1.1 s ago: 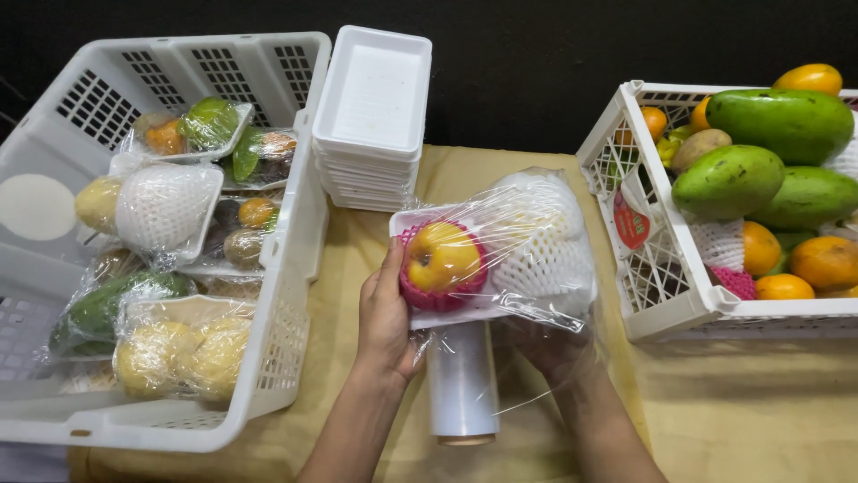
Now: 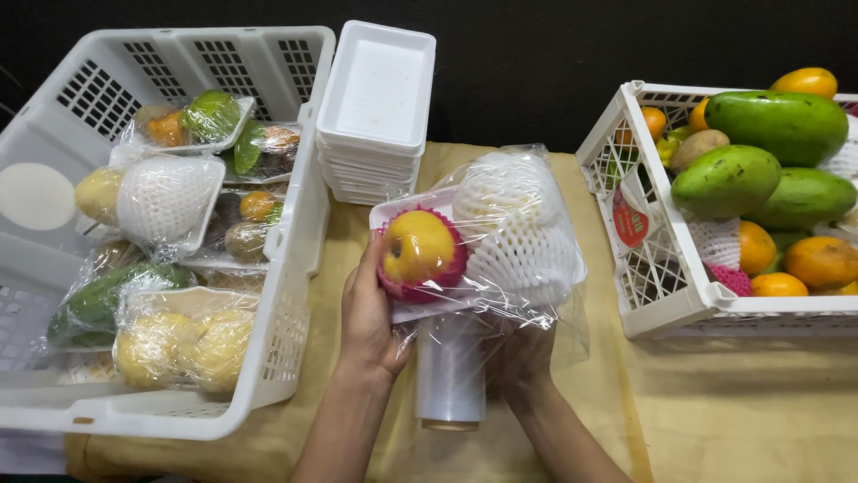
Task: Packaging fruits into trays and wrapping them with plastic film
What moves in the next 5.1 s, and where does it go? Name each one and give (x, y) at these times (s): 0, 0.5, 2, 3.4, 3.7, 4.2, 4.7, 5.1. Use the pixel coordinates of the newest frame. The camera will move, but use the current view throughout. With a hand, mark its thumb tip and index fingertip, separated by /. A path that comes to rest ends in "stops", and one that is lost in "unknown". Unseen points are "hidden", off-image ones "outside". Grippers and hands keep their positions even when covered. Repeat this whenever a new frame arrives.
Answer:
white tray of netted fruit: (477, 248) (460, 230) (499, 238) (587, 265) (642, 254) (682, 262) (637, 293) (472, 323)
roll of plastic film: (450, 356) (450, 356) (450, 356) (437, 331) (443, 329) (404, 318) (360, 313) (405, 307)
left hand: (379, 231)/(413, 237) (345, 207)/(384, 212) (425, 290)/(394, 258) (456, 310)/(421, 273) (456, 310)/(436, 285) (397, 304)/(399, 283) (327, 272)/(363, 287) (367, 241)/(403, 238)
right hand: (492, 297)/(491, 292) (465, 278)/(474, 269) (573, 201)/(519, 204) (646, 205)/(595, 209) (715, 200)/(651, 188) (759, 210)/(699, 204) (675, 247)/(662, 207) (491, 276)/(493, 240)

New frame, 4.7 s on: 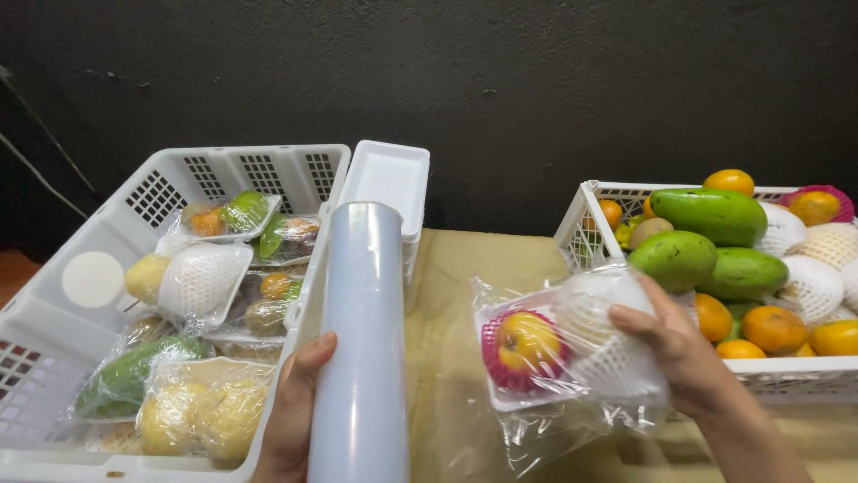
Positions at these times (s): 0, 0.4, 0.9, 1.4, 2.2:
white tray of netted fruit: (570, 345) (449, 374) (425, 364) (394, 351) (394, 351)
roll of plastic film: (362, 352) (387, 334) (418, 341) (429, 337) (477, 325)
left hand: (337, 335)/(364, 349) (369, 308)/(397, 307) (417, 320)/(422, 308) (430, 313)/(432, 303) (435, 364)/(414, 304)
right hand: (617, 314)/(611, 282) (473, 342)/(477, 312) (443, 336)/(441, 325) (451, 305)/(443, 272) (459, 316)/(460, 266)

